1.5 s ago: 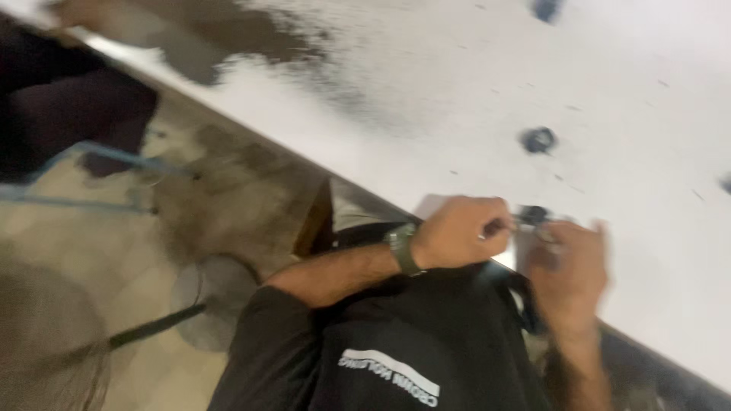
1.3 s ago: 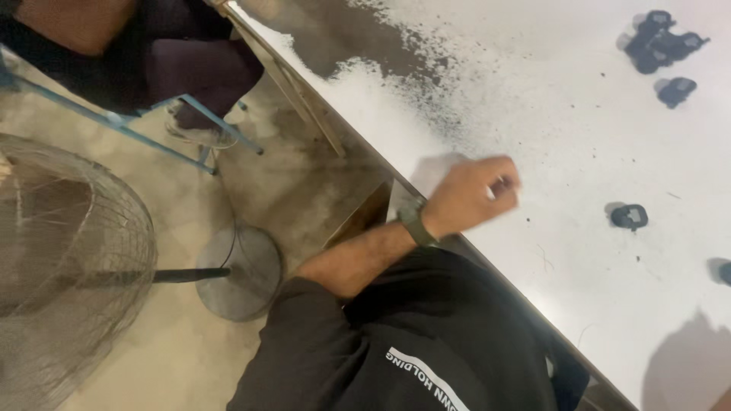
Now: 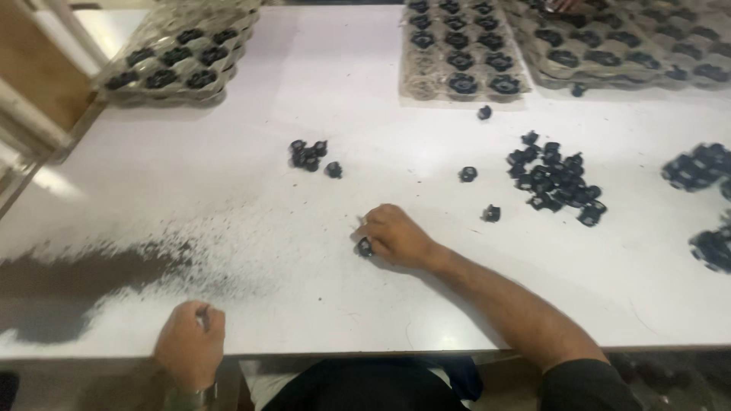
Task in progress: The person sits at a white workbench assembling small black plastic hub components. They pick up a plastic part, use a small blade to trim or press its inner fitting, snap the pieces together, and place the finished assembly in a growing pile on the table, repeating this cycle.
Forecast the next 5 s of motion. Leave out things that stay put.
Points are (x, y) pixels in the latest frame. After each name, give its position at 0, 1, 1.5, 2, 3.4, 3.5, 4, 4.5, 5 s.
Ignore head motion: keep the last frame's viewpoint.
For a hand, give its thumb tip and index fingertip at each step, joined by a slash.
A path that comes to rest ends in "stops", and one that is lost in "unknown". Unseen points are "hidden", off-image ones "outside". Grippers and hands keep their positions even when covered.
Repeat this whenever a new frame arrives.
small blade with yellow taped handle: (361, 220) (370, 225) (368, 230) (367, 237) (366, 229) (361, 231) (374, 216) (362, 247) (353, 301)
small black plastic hub part: (364, 247) (364, 247) (364, 247) (364, 247) (364, 247) (356, 258) (335, 289) (327, 315) (342, 320)
left hand: (215, 300)/(206, 300) (209, 298)/(196, 302) (209, 307)/(196, 311) (205, 316)/(195, 317) (345, 294)/(334, 269) (352, 279)/(338, 248) (340, 295)/(334, 265) (327, 326)/(327, 305) (329, 327)/(335, 307)
right hand: (370, 239)/(353, 233) (369, 241)/(363, 240) (367, 245)/(361, 244) (365, 252)/(358, 250) (368, 265)/(362, 240) (365, 268)/(357, 244) (379, 233)/(375, 228) (372, 264)/(362, 259) (345, 332)/(347, 306)

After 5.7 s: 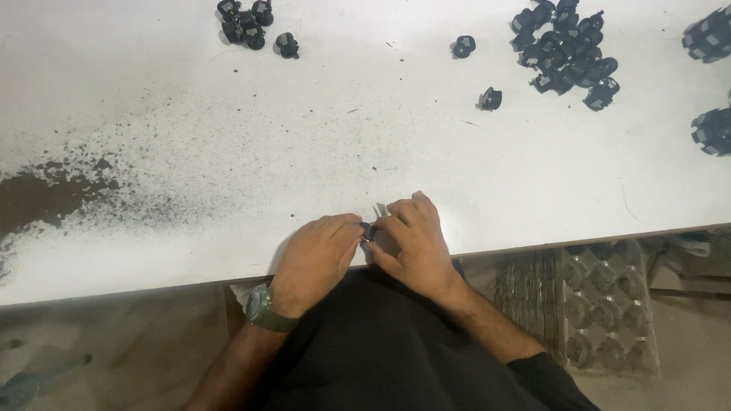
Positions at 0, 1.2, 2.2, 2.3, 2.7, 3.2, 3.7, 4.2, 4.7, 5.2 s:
small blade with yellow taped handle: (383, 211) (387, 250) (386, 250) (387, 252) (386, 254) (385, 249) (386, 245) (387, 203) (389, 209) (396, 205)
small black plastic hub part: (368, 231) (375, 228) (370, 223) (371, 223) (374, 224) (374, 227) (372, 222) (381, 219) (380, 229) (390, 226)
left hand: (358, 241)/(359, 227) (362, 243)/(358, 235) (360, 240)/(357, 230) (359, 240)/(358, 234) (360, 241)/(359, 234) (361, 244)/(361, 237) (357, 237)/(352, 228) (363, 230)/(362, 226) (351, 224)/(351, 219) (370, 237)/(362, 213)
right hand: (372, 247)/(378, 223) (383, 250)/(382, 241) (384, 248)/(381, 242) (383, 249)/(381, 243) (382, 249)/(379, 243) (384, 250)/(381, 243) (388, 242)/(385, 232) (382, 233)/(385, 208) (385, 244)/(387, 217) (386, 234)/(394, 216)

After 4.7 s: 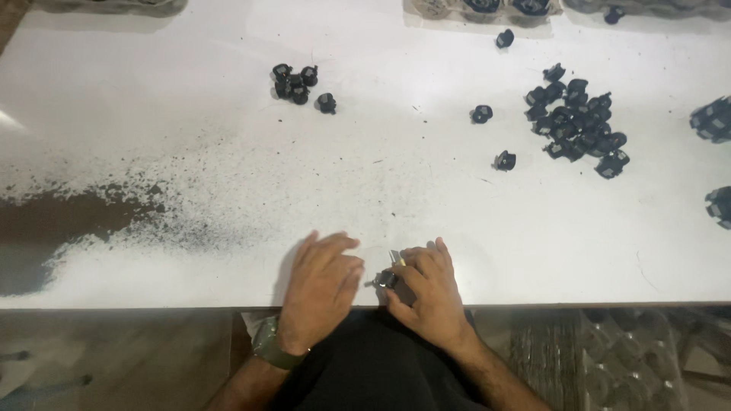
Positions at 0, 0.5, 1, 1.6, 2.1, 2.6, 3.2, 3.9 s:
small blade with yellow taped handle: (396, 259) (403, 257) (399, 266) (400, 268) (399, 271) (398, 270) (401, 267) (412, 266)
left hand: (358, 271)/(359, 265) (376, 286)/(369, 261) (382, 284)/(381, 275) (369, 297)/(369, 290) (379, 300)/(380, 289) (377, 289)/(374, 282) (369, 290)/(363, 287) (375, 289)/(370, 284)
right hand: (390, 293)/(394, 267) (392, 284)/(401, 266) (390, 299)/(391, 277) (386, 301)/(392, 279) (388, 305)/(394, 281) (387, 304)/(390, 281) (390, 303)/(393, 280) (405, 289)/(403, 276)

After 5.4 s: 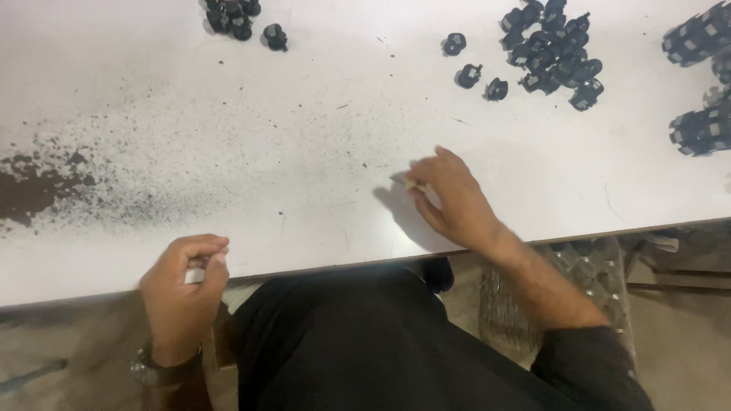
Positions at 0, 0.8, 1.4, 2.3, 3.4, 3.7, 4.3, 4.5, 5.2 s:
small blade with yellow taped handle: (409, 183) (352, 140) (362, 106) (353, 121) (346, 125) (349, 122) (357, 127) (355, 127) (348, 126)
left hand: (220, 251)/(222, 244) (271, 285)/(270, 275) outside/(473, 389) outside/(454, 396) (364, 238)/(362, 217) (364, 180)/(358, 135) (428, 200)/(401, 129) (453, 185)/(411, 105) (378, 95)/(387, 121)
right hand: (419, 189)/(415, 172) (356, 151)/(353, 144) (361, 103)/(364, 88) (349, 124)/(354, 112) (337, 155)/(337, 137) (359, 129)/(335, 135) (428, 66)/(386, 106) (426, 79)/(362, 92) (343, 100)/(351, 94)

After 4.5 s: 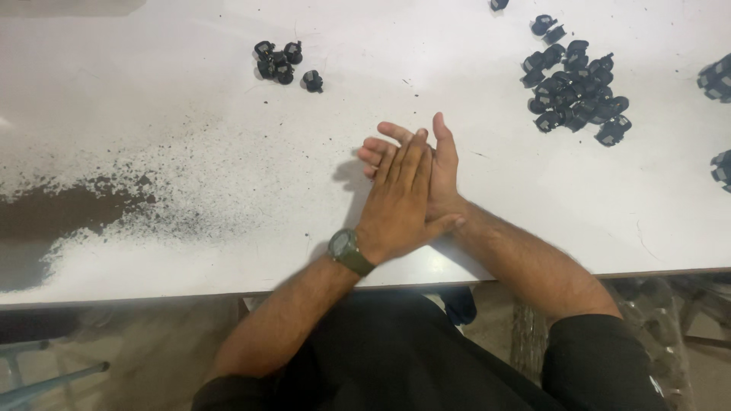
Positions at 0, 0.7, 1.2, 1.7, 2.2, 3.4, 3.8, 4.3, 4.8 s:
small blade with yellow taped handle: (371, 160) (364, 159) (358, 159) (358, 159) (356, 156) (359, 98) (350, 122) (361, 140) (407, 201)
small black plastic hub part: (312, 81) (312, 81) (312, 81) (312, 81) (312, 81) (365, 126) (370, 214) (351, 241) (348, 247)
left hand: (466, 217)/(426, 141) (395, 131)/(403, 155) (407, 145)/(404, 143) (446, 202)/(437, 203) (454, 232)/(446, 227) (369, 102)/(368, 95) (374, 194)/(374, 183) (347, 254)/(337, 244) (348, 250)/(341, 243)
right hand: (440, 117)/(381, 129) (361, 137)/(369, 131) (372, 131)/(368, 140) (392, 93)/(391, 109) (361, 160)/(375, 149) (372, 92)/(385, 94) (356, 110)/(371, 109) (363, 136)/(374, 134) (428, 209)/(421, 204)

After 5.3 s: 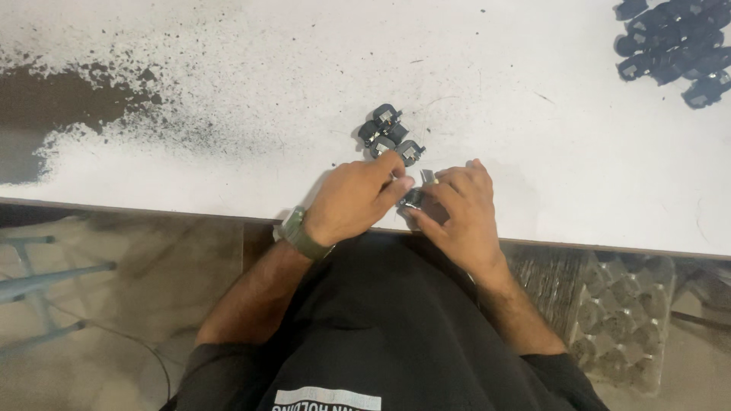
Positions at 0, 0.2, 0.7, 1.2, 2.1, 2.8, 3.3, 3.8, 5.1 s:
small blade with yellow taped handle: (428, 179) (430, 181) (432, 185) (428, 223) (420, 220) stops
left hand: (406, 184)/(397, 174) (389, 207)/(401, 180) (397, 215)/(402, 199) (400, 212)/(399, 202) (401, 206)/(400, 197) (393, 206)/(391, 197) (400, 211)/(400, 201) (395, 206)/(391, 197) (392, 206)/(391, 198)
right hand: (413, 216)/(424, 189) (411, 215)/(425, 195) (411, 213)/(429, 196) (423, 230)/(435, 214) (413, 220)/(418, 214) stops

